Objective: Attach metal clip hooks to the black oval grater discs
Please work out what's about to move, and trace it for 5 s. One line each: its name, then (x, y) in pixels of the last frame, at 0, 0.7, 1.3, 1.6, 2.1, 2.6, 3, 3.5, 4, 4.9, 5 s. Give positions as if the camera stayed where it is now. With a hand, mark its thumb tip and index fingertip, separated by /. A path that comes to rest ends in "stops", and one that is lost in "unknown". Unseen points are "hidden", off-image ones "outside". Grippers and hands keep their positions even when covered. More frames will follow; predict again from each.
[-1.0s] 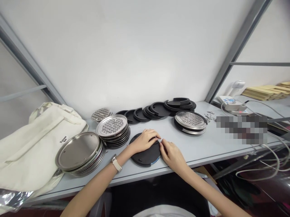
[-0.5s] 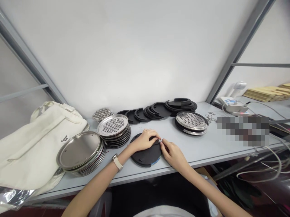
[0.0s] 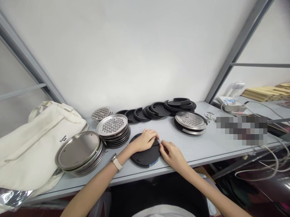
small metal clip hook: (159, 142) (160, 144) (160, 144) (160, 144) (152, 133) (153, 131) (154, 132) stops
left hand: (154, 137)/(159, 140) (149, 138)/(150, 143) (158, 147)/(152, 144) (158, 148)/(157, 142) (155, 139)/(151, 133) (153, 139)/(150, 137) stops
right hand: (161, 145)/(163, 151) (162, 148)/(164, 154) (162, 147)/(165, 153) (162, 146)/(163, 149) (154, 135)/(158, 138) (154, 134)/(153, 133) (154, 134)/(155, 133) (153, 134)/(156, 136) (153, 134)/(158, 138) (157, 138)/(161, 139) (157, 138)/(162, 140)

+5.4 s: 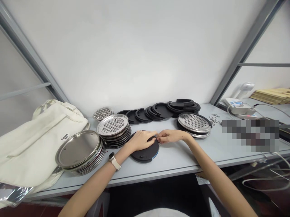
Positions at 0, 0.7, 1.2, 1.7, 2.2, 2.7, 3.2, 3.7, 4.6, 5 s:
left hand: (155, 139)/(156, 138) (155, 135)/(154, 136) (154, 132)/(152, 133) (153, 134)/(155, 132) (158, 140)/(156, 135) (158, 139)/(158, 135) (159, 141)/(158, 134) (159, 142)/(160, 135) (158, 140)/(160, 136) (156, 141)/(155, 136)
right hand: (158, 141)/(164, 144) (161, 138)/(157, 134) (158, 136)/(158, 136) (158, 136)/(161, 139) (155, 136)/(160, 138) (157, 137)/(162, 139) (158, 139)/(163, 141) (157, 140)/(160, 142) (157, 137)/(158, 141) (157, 137)/(161, 140)

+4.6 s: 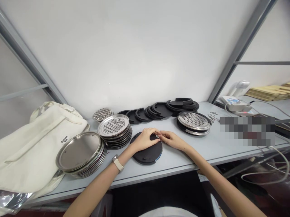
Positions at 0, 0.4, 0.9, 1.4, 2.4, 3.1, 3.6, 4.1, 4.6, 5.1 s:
left hand: (159, 140)/(161, 135) (158, 140)/(157, 135) (156, 140)/(153, 140) (158, 144)/(155, 144) (159, 143)/(156, 144) (158, 141)/(154, 141) stops

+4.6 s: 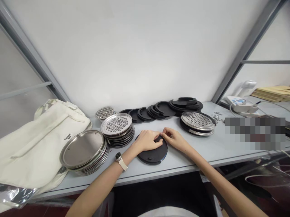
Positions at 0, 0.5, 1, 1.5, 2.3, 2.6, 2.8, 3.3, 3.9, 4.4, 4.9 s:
small metal clip hook: (161, 134) (163, 135) (166, 138) (171, 139) (162, 136) (163, 136) (164, 136) (163, 135) (161, 136) stops
left hand: (161, 140)/(156, 140) (161, 140)/(157, 140) (162, 140)/(157, 140) (161, 140)/(156, 140) (161, 133)/(160, 134) (160, 133)/(159, 135) (160, 135)/(156, 138) (161, 141)/(156, 140) stops
right hand: (161, 133)/(166, 137) (164, 134)/(164, 137) (167, 139)/(166, 140) (172, 139)/(172, 141) (165, 136)/(167, 143) (166, 137)/(171, 145) (166, 136)/(171, 145) (166, 136)/(165, 137) (164, 136)/(162, 136) (162, 135)/(160, 135) (161, 135)/(164, 139)

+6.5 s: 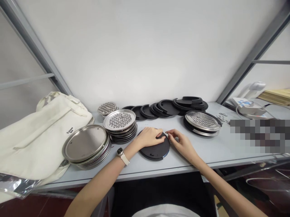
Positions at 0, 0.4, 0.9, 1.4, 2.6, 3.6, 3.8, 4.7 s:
right hand: (169, 135)/(166, 135) (167, 132)/(165, 132) (163, 131)/(165, 135) (164, 131)/(164, 133) (164, 133)/(167, 136) (166, 134)/(167, 137) (166, 135)/(167, 137) (167, 137)/(164, 136)

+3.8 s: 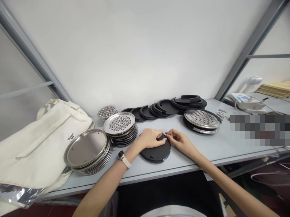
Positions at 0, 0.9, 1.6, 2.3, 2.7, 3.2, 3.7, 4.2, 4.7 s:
right hand: (166, 135)/(167, 138) (168, 137)/(165, 136) (168, 137)/(166, 138) (167, 138)/(165, 135) (169, 140)/(166, 136) stops

